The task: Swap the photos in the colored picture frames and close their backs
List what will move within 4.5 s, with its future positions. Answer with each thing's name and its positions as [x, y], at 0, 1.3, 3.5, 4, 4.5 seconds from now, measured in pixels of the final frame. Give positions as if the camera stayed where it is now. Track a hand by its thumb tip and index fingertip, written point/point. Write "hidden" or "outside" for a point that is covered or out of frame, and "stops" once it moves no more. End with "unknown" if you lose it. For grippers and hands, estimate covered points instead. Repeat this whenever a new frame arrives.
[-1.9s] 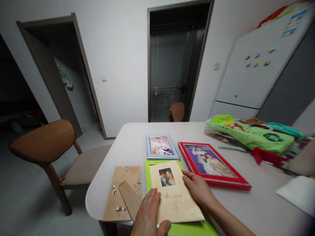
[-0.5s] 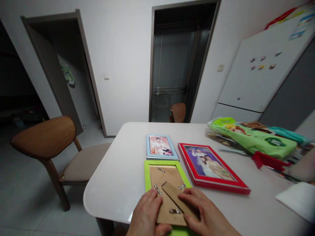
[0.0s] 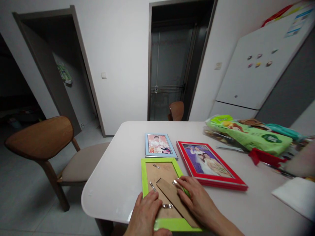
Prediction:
green picture frame: [167, 190] [163, 189] [205, 154] [210, 157] [207, 159]
green frame's brown backing board: [166, 189] [164, 188] [175, 165] hidden hidden
left hand: [169, 235]/[163, 204] outside/[159, 197] unknown
right hand: [178, 190]/[173, 182] [171, 214]/[162, 214] [215, 155]/[208, 155] [219, 151]/[223, 156] [219, 159]/[219, 163]

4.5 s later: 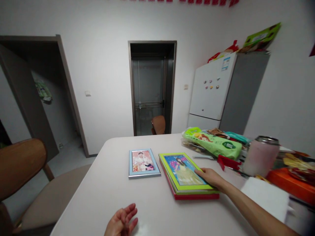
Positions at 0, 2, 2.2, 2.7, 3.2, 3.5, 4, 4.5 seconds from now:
green picture frame: [184, 172] [182, 160] stops
light blue picture frame: [143, 162] [143, 162] [143, 162] [143, 162] [143, 162] [144, 161] [147, 182] [181, 157]
yellow-dress photo with cream backing sheet: [184, 170] [182, 159] stops
pink photo with cream backing sheet: [143, 161] [143, 161] [143, 161] [143, 161] [143, 161] [144, 161] [147, 180] [181, 156]
left hand: [131, 219]/[123, 222] [168, 180]/[153, 157] [162, 170]/[145, 142] [147, 175]/[134, 156] [135, 159]/[139, 166] [139, 176]/[136, 170] [138, 188]/[135, 184] [173, 161]/[170, 158]

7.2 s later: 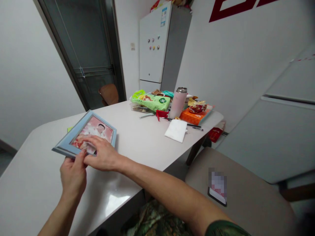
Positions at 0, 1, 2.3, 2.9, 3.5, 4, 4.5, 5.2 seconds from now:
light blue picture frame: [89, 138] [104, 192] [97, 197] [93, 193] [85, 205] [109, 183] [100, 189] [118, 182]
blue frame's brown backing board: hidden [106, 188] [103, 192] [98, 188] [82, 191] [48, 227] [38, 226] [38, 226]
pink photo with cream backing sheet: [93, 135] hidden hidden hidden [88, 166] [88, 166] [90, 188] [75, 212]
left hand: [87, 151]/[86, 150] [119, 216]/[123, 197] [79, 219]/[74, 191] [76, 211]/[72, 186] [54, 203]/[64, 196] outside/[12, 231] [102, 181]/[86, 158] outside/[43, 211]
right hand: [83, 156]/[83, 141] [124, 175]/[117, 166] [85, 189]/[84, 187] [97, 210]/[93, 202] [84, 196]/[78, 186] [119, 166]/[118, 155] [95, 170]/[105, 147] [119, 165]/[119, 157]

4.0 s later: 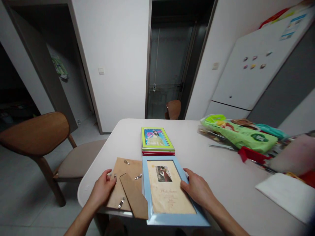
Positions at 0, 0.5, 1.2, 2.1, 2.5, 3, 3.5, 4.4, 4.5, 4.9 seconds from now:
light blue picture frame: [169, 187] [175, 188] [178, 194] [169, 188] stops
blue frame's brown backing board: [127, 185] [123, 179] [123, 179] [123, 179] [123, 179] [123, 179] [123, 179] [123, 179] [123, 179] [124, 182]
pink photo with cream backing sheet: [168, 186] [168, 182] [146, 189] [163, 172] [171, 185] [169, 185] [169, 188] [168, 187] [167, 187] [167, 185]
left hand: [117, 177]/[115, 172] [183, 183]/[170, 156] [131, 193]/[132, 173] unknown
right hand: [185, 180]/[183, 169] [181, 171]/[183, 155] [187, 179]/[185, 171] [186, 174]/[178, 160] [186, 175]/[181, 169] [181, 178]/[179, 173] [181, 180]/[180, 165] [178, 176]/[175, 176] [178, 178]/[175, 173] [153, 188]/[151, 177]

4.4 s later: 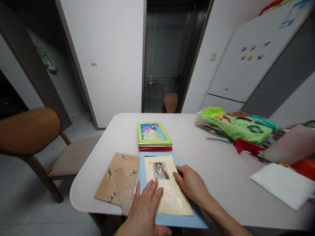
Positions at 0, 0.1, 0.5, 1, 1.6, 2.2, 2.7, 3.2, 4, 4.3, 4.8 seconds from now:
blue frame's brown backing board: [119, 179] [119, 179] [120, 180] [122, 179] [162, 179] stops
left hand: outside/[162, 190] outside/[164, 189] [127, 223]/[126, 183] [119, 208]/[115, 181] [162, 211]/[157, 188] [169, 224]/[159, 192] [166, 228]/[158, 198] [165, 229]/[157, 205] [166, 228]/[155, 209] [166, 229]/[155, 207] [168, 226]/[160, 204]
right hand: [175, 172]/[172, 171] [175, 173]/[173, 168] [150, 185]/[148, 174] [131, 200]/[124, 181] [176, 195]/[168, 182] [178, 174]/[172, 172] [176, 182]/[170, 178] [170, 206]/[160, 200] [149, 181]/[145, 184] [154, 156]/[154, 158] [163, 154]/[163, 155]

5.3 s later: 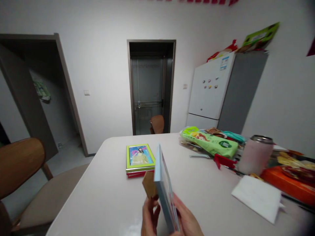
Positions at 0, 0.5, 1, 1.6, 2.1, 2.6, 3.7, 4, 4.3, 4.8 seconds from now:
green picture frame: [140, 156] [140, 156] [140, 156] [147, 181] [150, 218] [147, 219] [142, 220] [143, 218] stops
light blue picture frame: [165, 187] [193, 183] [193, 185] stops
green frame's brown backing board: hidden hidden hidden hidden [148, 216] [145, 218] [139, 217] [141, 216] stops
yellow-dress photo with cream backing sheet: [140, 156] [140, 156] [140, 156] [150, 183] hidden hidden hidden hidden hidden hidden
pink photo with cream backing sheet: [168, 186] [192, 181] [193, 184] stops
left hand: [173, 228]/[161, 202] [187, 212]/[181, 190] [149, 180]/[146, 179] [148, 212]/[143, 192] outside [129, 231]/[127, 205] [123, 228]/[123, 203] [122, 231]/[123, 203] [123, 229]/[124, 202] [123, 228]/[123, 203]
right hand: [172, 195]/[163, 193] [203, 177]/[199, 174] [152, 172]/[149, 163] [158, 179]/[156, 168] [164, 215]/[158, 195] [159, 205]/[155, 203] [130, 220]/[128, 219] [129, 202]/[129, 203] [136, 188]/[135, 188] [147, 227]/[144, 209]

